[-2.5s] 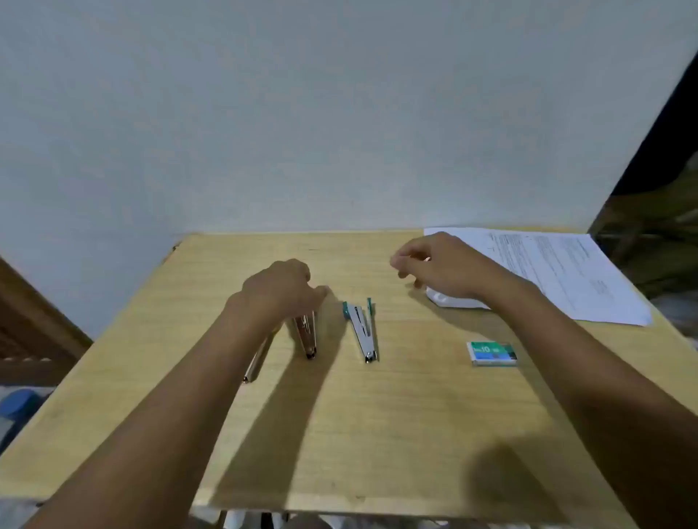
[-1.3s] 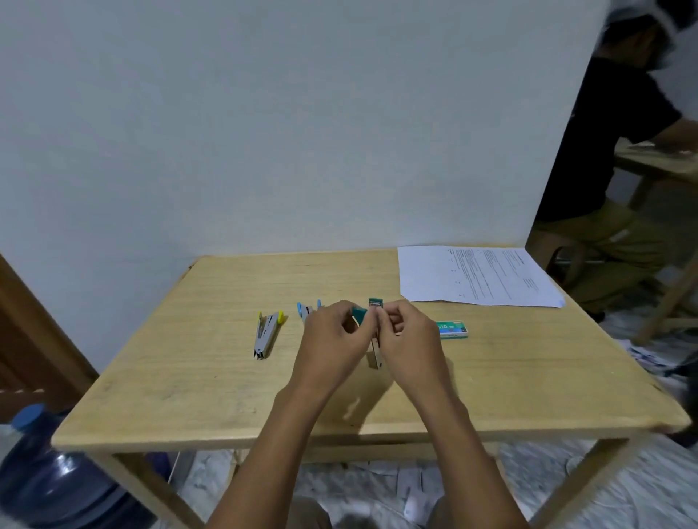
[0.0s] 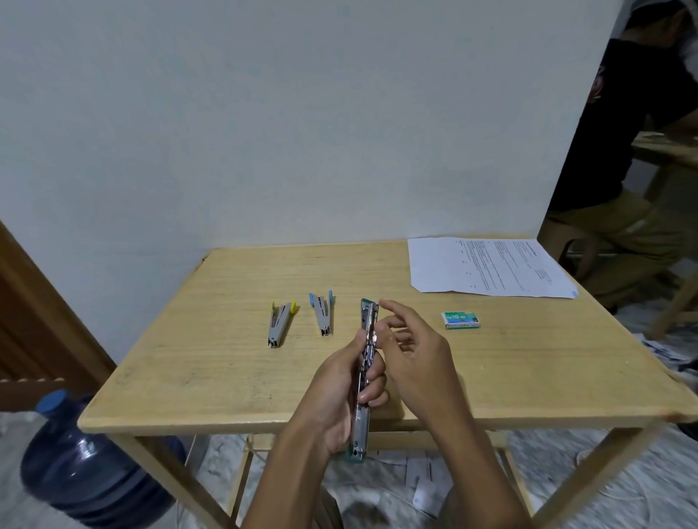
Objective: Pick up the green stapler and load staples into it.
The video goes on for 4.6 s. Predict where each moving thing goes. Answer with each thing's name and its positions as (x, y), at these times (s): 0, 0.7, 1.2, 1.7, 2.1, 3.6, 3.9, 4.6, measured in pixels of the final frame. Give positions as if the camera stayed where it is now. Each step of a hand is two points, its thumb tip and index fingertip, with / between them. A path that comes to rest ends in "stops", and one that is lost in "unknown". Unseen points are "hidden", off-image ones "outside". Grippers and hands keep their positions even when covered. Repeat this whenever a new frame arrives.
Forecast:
green stapler: (364, 376) (347, 367) (353, 373) (371, 332) (353, 363) stops
left hand: (368, 328)/(388, 350) (341, 319)/(363, 340) (351, 324)/(369, 347) (368, 327)/(376, 350) (351, 329)/(366, 351) (444, 323)/(438, 318) (441, 325)/(437, 319) (437, 327)/(435, 334)
right hand: (378, 322)/(373, 303) (361, 351)/(360, 351) (386, 330)/(372, 326) (381, 356)/(366, 340) (420, 328)/(411, 310) (471, 311)/(473, 317) (459, 319)/(462, 305) (446, 321)/(442, 318)

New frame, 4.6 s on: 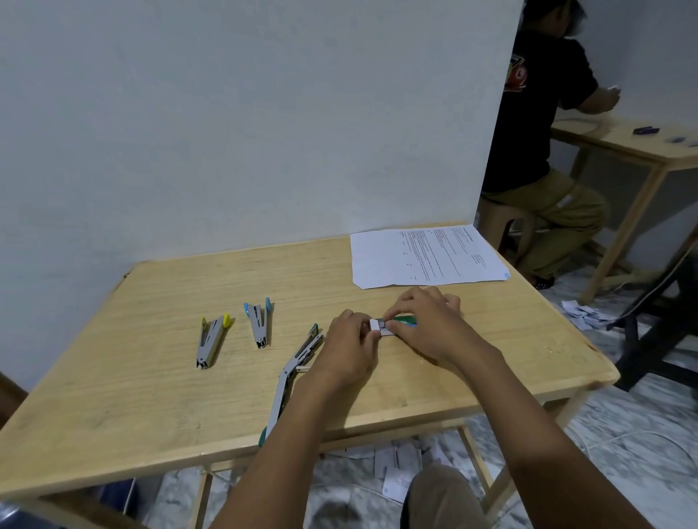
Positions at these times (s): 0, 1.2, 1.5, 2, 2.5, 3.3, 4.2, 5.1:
green stapler: (288, 372) (288, 372) (288, 372) (288, 372) (288, 372) (298, 363) (299, 375) (304, 384)
green and blue staple box: (395, 324) (387, 329) (384, 330) (390, 328) (395, 329) (390, 346) stops
small strip of staples: hidden hidden hidden hidden (392, 303) (332, 337) (309, 339) hidden
left hand: (377, 324)/(376, 332) (375, 324)/(373, 318) (375, 324)/(372, 315) (375, 325)/(373, 319) (382, 327)/(376, 325) (311, 357)/(295, 362) (303, 341)/(325, 347) (313, 349)/(331, 357)
right hand: (385, 317)/(382, 315) (379, 324)/(382, 328) (380, 322)/(380, 326) (384, 314)/(385, 319) (394, 305)/(394, 307) (335, 336)/(332, 335) (312, 340)/(305, 337) (318, 339)/(322, 344)

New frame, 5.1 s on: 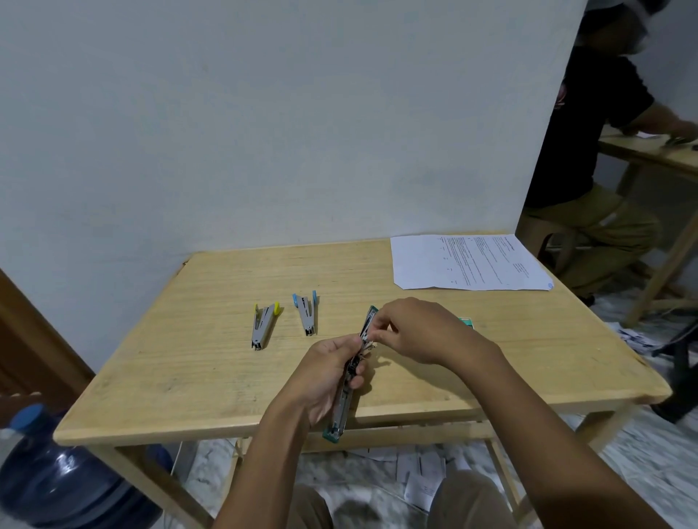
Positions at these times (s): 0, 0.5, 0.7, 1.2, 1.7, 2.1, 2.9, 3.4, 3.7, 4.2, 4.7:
green stapler: (351, 371) (352, 375) (351, 374) (347, 375) (347, 378) (347, 380) (347, 379) (336, 344) (346, 330) (362, 339) (375, 340)
left hand: (362, 339)/(378, 348) (364, 342)/(380, 350) (362, 342)/(379, 349) (357, 344)/(372, 354) (357, 347)/(376, 354) (358, 349)/(376, 357) (355, 347)/(367, 357) (325, 314)/(332, 312) (338, 329)/(354, 325) (353, 338)/(376, 334) (368, 331)/(388, 337)
right hand: (367, 330)/(369, 335) (369, 332)/(373, 337) (365, 334)/(366, 338) (371, 333)/(362, 334) (381, 341)/(363, 326) (369, 342)/(367, 333) (362, 333)/(356, 327) (346, 411)/(341, 364) (367, 335)/(359, 321) (376, 305)/(362, 316) (383, 298)/(374, 319)

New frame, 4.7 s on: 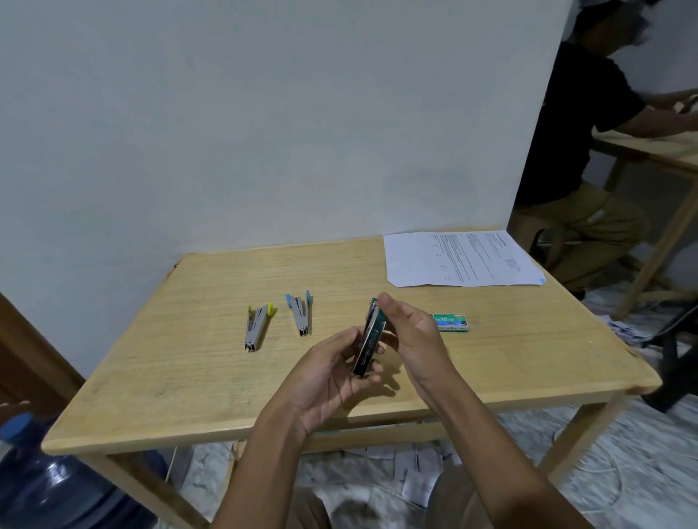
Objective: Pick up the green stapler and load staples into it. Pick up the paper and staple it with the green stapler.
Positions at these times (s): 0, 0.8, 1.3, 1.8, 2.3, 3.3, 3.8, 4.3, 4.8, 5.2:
green stapler: (370, 338) (521, 295) (522, 282) (504, 284) (432, 278) (446, 293) (430, 306) (408, 342) (401, 347) (407, 349)
printed paper sheet: (460, 259) (465, 254) (455, 232) (404, 230) (384, 254) (374, 251) (357, 279) (346, 281) (354, 287) (359, 290)
left hand: (362, 329)/(383, 335) (434, 270)/(390, 270) (425, 258)/(404, 254) (368, 261)/(358, 251) (371, 260)/(374, 262) (349, 272)/(352, 271) (372, 276)/(380, 279) (368, 281)/(372, 283) (380, 287)/(386, 297) (386, 292)/(384, 288)
right hand: (377, 296)/(368, 317) (511, 246)/(503, 275) (493, 267)/(494, 282) (475, 259)/(478, 272) (401, 262)/(401, 264) (416, 266)/(415, 274) (396, 282)/(396, 294) (391, 294)/(379, 308) (390, 299)/(371, 298) (394, 303)/(379, 302)

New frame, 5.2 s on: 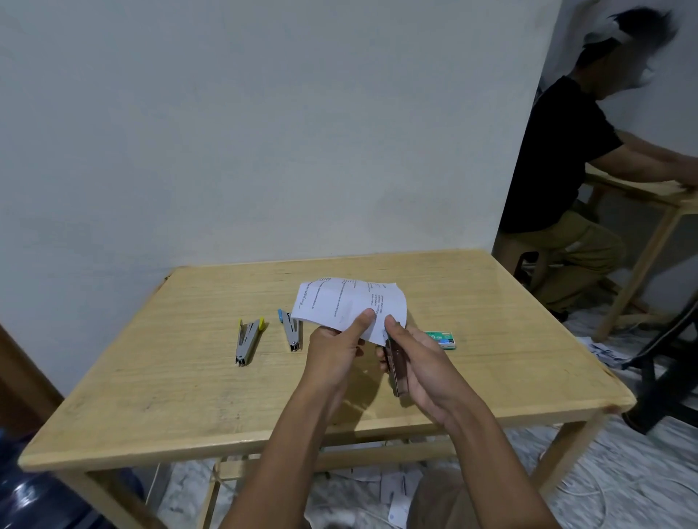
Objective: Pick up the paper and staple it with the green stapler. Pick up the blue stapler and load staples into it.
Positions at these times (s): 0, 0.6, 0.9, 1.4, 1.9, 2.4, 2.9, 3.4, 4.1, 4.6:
green stapler: (396, 364) (402, 371) (413, 358) (448, 317) (477, 304) (439, 286) (414, 296) (351, 288) (344, 276) (344, 276)
blue stapler: (291, 330) (291, 330) (291, 330) (291, 330) (291, 330) (291, 330) (291, 330) (296, 319) (299, 314) (311, 309)
printed paper sheet: (350, 307) (354, 313) (348, 310) (384, 295) (407, 273) (401, 283) (435, 273) stops
left hand: (376, 308)/(374, 305) (363, 308)/(360, 301) (357, 304)/(354, 298) (344, 299)/(353, 302) (389, 279)/(390, 278) (391, 292)/(375, 296) (318, 314)/(296, 308) (299, 324)/(297, 325) (304, 315)/(286, 293) (316, 313)/(301, 292)
right hand: (384, 319)/(369, 318) (377, 317)/(367, 320) (408, 303)/(380, 327) (415, 299)/(410, 291) (461, 289)/(458, 294) (429, 272)/(423, 276) (405, 293)/(403, 307) (354, 291)/(362, 294) (313, 280)/(326, 299) (324, 301)/(325, 317)

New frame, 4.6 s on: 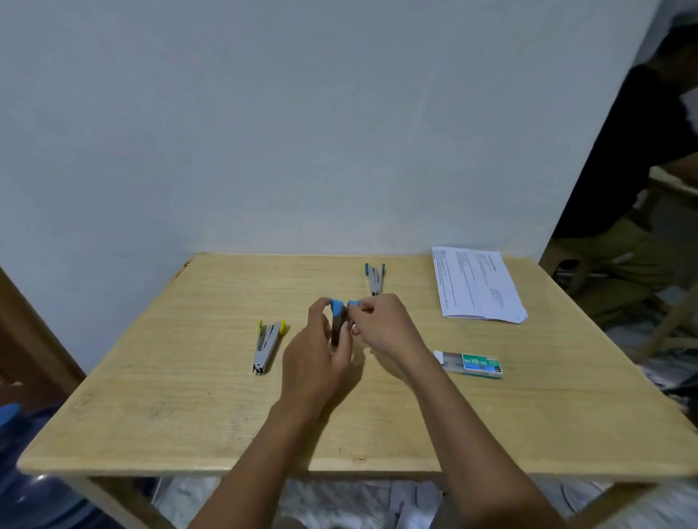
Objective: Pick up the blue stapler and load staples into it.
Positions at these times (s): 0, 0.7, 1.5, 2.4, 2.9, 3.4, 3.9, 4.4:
blue stapler: (340, 319) (362, 331) (372, 406) (352, 396) (352, 404) (350, 400) (361, 403) (353, 401)
left hand: (345, 323)/(330, 298) (365, 332)/(357, 337) (375, 342)/(390, 382) (347, 339)/(372, 363) (353, 339)/(382, 370) (351, 337)/(368, 377) (359, 341)/(383, 373) (352, 338)/(374, 373)
right hand: (354, 309)/(354, 326) (382, 309)/(368, 328) (410, 326)/(403, 317) (372, 375)/(371, 379) (361, 350)/(356, 313) (363, 343)/(344, 331) (389, 326)/(362, 324) (381, 341)/(351, 349)

